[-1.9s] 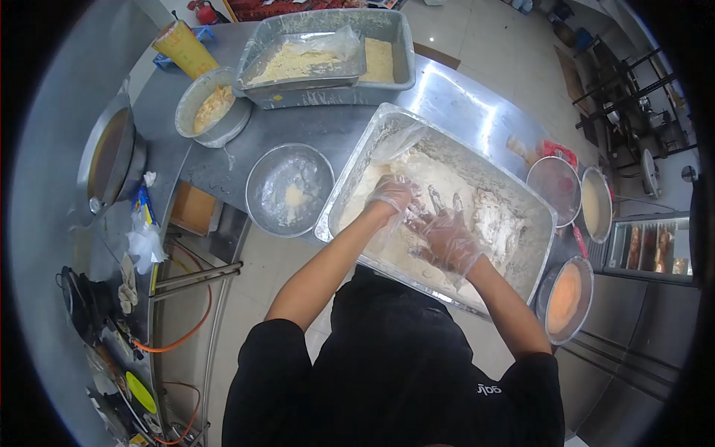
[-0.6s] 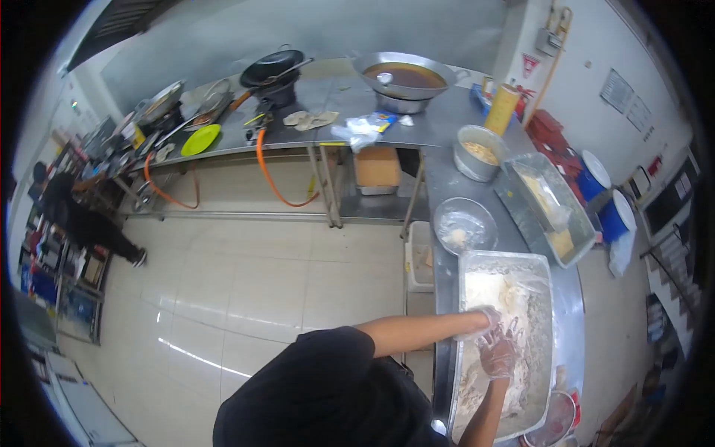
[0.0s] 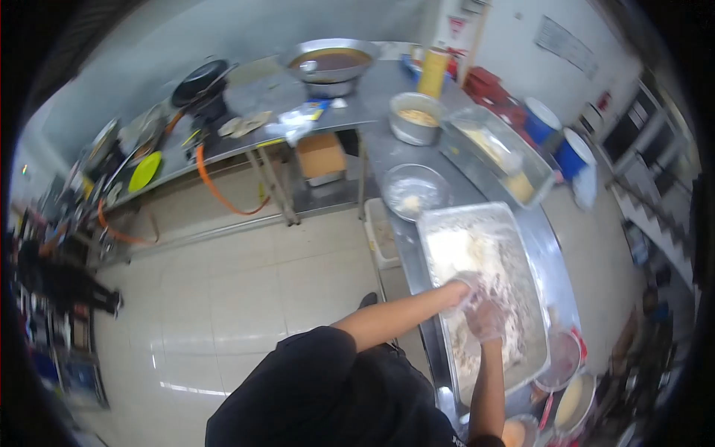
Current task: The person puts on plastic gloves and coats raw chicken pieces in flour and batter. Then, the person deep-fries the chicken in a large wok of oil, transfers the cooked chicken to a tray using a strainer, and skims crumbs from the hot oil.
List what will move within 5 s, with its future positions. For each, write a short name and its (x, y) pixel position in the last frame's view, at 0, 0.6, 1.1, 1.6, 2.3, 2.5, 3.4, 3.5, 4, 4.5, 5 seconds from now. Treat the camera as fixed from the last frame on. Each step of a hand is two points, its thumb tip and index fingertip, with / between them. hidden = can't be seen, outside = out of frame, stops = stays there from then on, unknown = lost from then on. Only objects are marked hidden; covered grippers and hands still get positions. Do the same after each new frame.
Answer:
left hand: (484, 282)/(486, 283) (473, 274)/(474, 268) (485, 264)/(485, 260) (496, 242)/(495, 243) (472, 211)/(479, 217) (449, 218)/(456, 219) (153, 299)/(159, 296) (140, 291)/(145, 288) (111, 264)/(118, 262) (89, 243)/(97, 242) (86, 236)/(89, 237)
right hand: (467, 307)/(483, 287) (470, 310)/(473, 303) (478, 313)/(482, 305) (468, 329)/(486, 307) (494, 321)/(497, 308) (488, 307)/(490, 295) (180, 255)/(181, 250) (146, 270)/(149, 264) (110, 241)/(112, 240) (93, 231)/(96, 231) (94, 195)/(92, 199)

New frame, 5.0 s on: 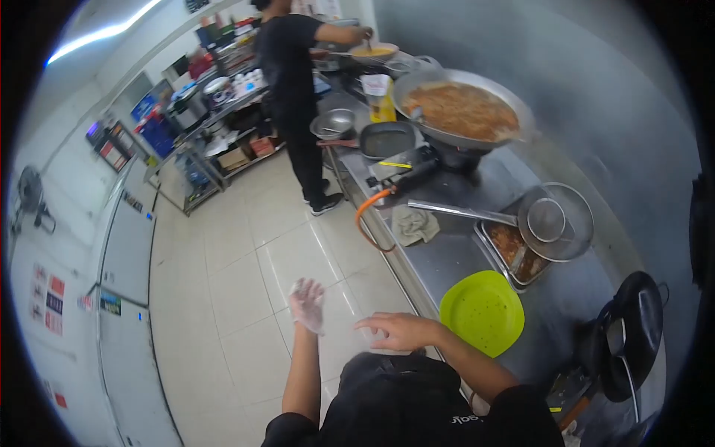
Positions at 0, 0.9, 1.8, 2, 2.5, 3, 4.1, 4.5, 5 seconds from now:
small fine-mesh skimmer with wire handle: (545, 221) (542, 218) (533, 110) (517, 121) (483, 117) (474, 107) (502, 117) (570, 140) (557, 221)
bunch of fried chicken pieces: hidden hidden hidden hidden (474, 114) (469, 102) (502, 110) (572, 129) (556, 220)
left hand: (296, 288)/(303, 280) (322, 177)/(328, 184) (308, 194)/(312, 197) (303, 203)/(307, 205) (306, 200)/(310, 206) (312, 197)/(316, 203) (318, 200)/(321, 206) (330, 209)/(334, 216) (338, 205)/(340, 212)
right hand: (376, 340)/(364, 327) (524, 249)/(534, 244) (541, 102)/(541, 100) (520, 105)/(524, 104) (482, 107)/(484, 107) (485, 97)/(482, 96) (523, 109)/(527, 105) (595, 142)/(600, 138) (571, 243)/(573, 242)

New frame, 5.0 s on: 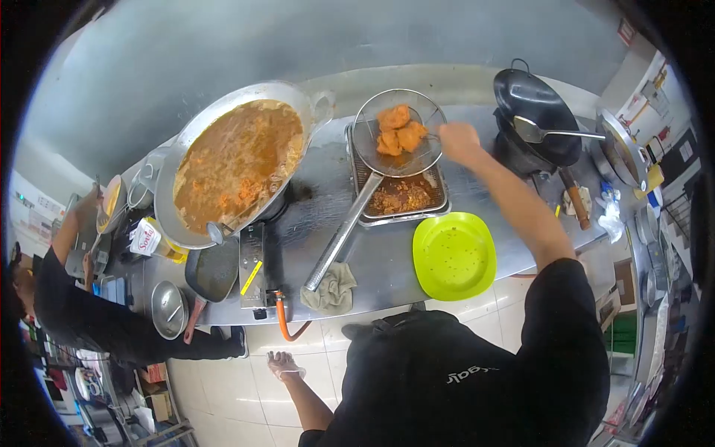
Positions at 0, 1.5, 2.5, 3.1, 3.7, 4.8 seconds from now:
small fine-mesh skimmer with wire handle: (407, 133) (212, 197) (201, 168) (265, 148) (315, 84) (401, 55)
bunch of fried chicken pieces: (399, 131) (396, 152) stops
bunch of fried chicken pieces: hidden (227, 183) (205, 148) (266, 131) (312, 70) (412, 133)
left hand: (267, 354)/(273, 353) (270, 374)/(274, 373) (285, 388)/(291, 385) (296, 382)/(301, 380) (299, 379)/(303, 378) (299, 370)/(303, 369)
right hand: (452, 139)/(450, 135) (232, 176)/(237, 173) (233, 146)/(237, 143) (325, 124)/(327, 122) (403, 68)/(406, 67) (470, 64)/(476, 61)

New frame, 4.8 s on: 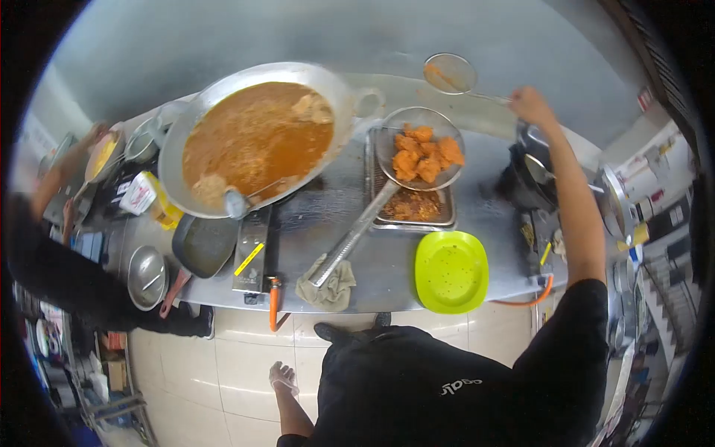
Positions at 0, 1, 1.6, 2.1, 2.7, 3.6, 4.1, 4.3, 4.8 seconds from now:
small fine-mesh skimmer with wire handle: (454, 76) (252, 131) (233, 122) (275, 110) (421, 78) (460, 85) (266, 93) (261, 133) (197, 172)
bunch of fried chicken pieces: hidden (257, 119) (237, 113) (276, 104) (400, 68) (409, 133) stops
left hand: (276, 362)/(280, 362) (271, 390)/(277, 390) (260, 378)/(265, 378) (272, 372)/(276, 372) (276, 352)/(278, 353) (285, 353)/(286, 355) (269, 354)/(271, 355) (276, 370)/(278, 370) (269, 372)/(272, 372)
right hand: (513, 103)/(517, 101) (280, 117)/(291, 115) (272, 111)/(281, 112) (345, 96)/(355, 98) (491, 97)/(498, 100) (514, 112)/(517, 113) (329, 79)/(329, 78) (291, 123)/(293, 120) (260, 152)/(266, 146)

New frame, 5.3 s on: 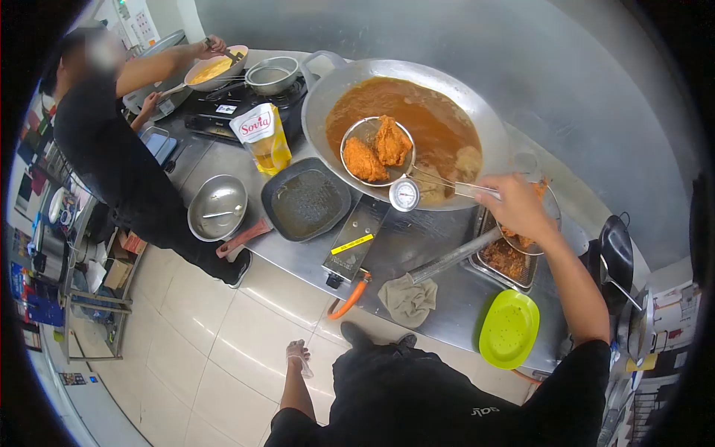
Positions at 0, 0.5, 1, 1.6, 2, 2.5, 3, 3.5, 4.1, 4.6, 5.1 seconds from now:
small fine-mesh skimmer with wire handle: (385, 155) (443, 153) (576, 165) (572, 206) (580, 195) (560, 105) (456, 111) (406, 164) (404, 158) (531, 156) (563, 234)
pair of fried chicken pieces: (377, 150) (419, 144) (556, 148) (551, 202) (542, 203) stops
left hand: (303, 340)/(302, 341) (306, 341)/(304, 343) (319, 334)/(318, 335) (327, 341)/(325, 343) (330, 340)/(328, 341) (322, 338)/(319, 339) (312, 351)/(312, 352) (305, 353)/(305, 353) (312, 306)/(312, 307) (379, 274)/(383, 268) (392, 243)/(397, 240)
right hand: (483, 196)/(484, 189) (533, 198)/(532, 196) (621, 219)/(620, 220) (599, 240)/(599, 240) (612, 237)/(612, 236) (610, 172)/(612, 171) (493, 139)/(493, 140) (441, 169)/(445, 169) (496, 202)/(499, 201) (587, 228)/(587, 219) (593, 302)/(591, 299)

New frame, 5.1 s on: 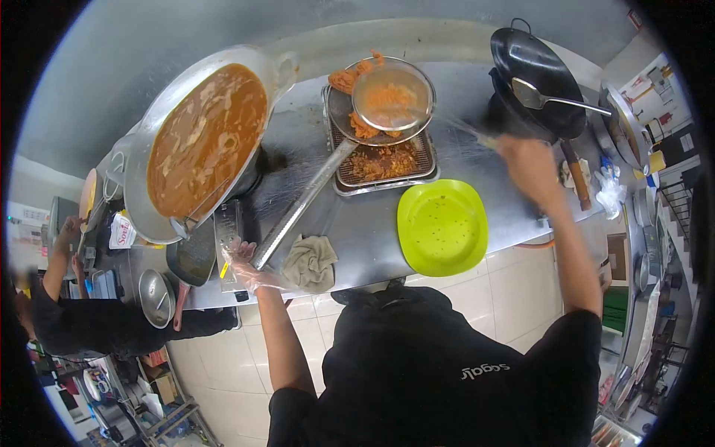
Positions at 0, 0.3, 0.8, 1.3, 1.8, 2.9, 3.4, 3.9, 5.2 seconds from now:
small fine-mesh skimmer with wire handle: (398, 99) (406, 134) outside (192, 81) (178, 176) (172, 125) (316, 36) (407, 133) (179, 115)
left hand: (230, 251)/(239, 241) (243, 246)/(246, 240) (219, 312)/(220, 307) (232, 346)/(235, 343) (235, 350)/(239, 346) (241, 315)/(251, 310) (237, 301)/(244, 299) stops
right hand: (509, 151)/(504, 148) (504, 182)/(493, 165) (480, 75)/(469, 54) (226, 60)/(226, 56) (188, 170)/(193, 165) (251, 79)/(254, 72) (454, 98)/(453, 90) (496, 201)/(483, 177) (204, 90)/(207, 79)

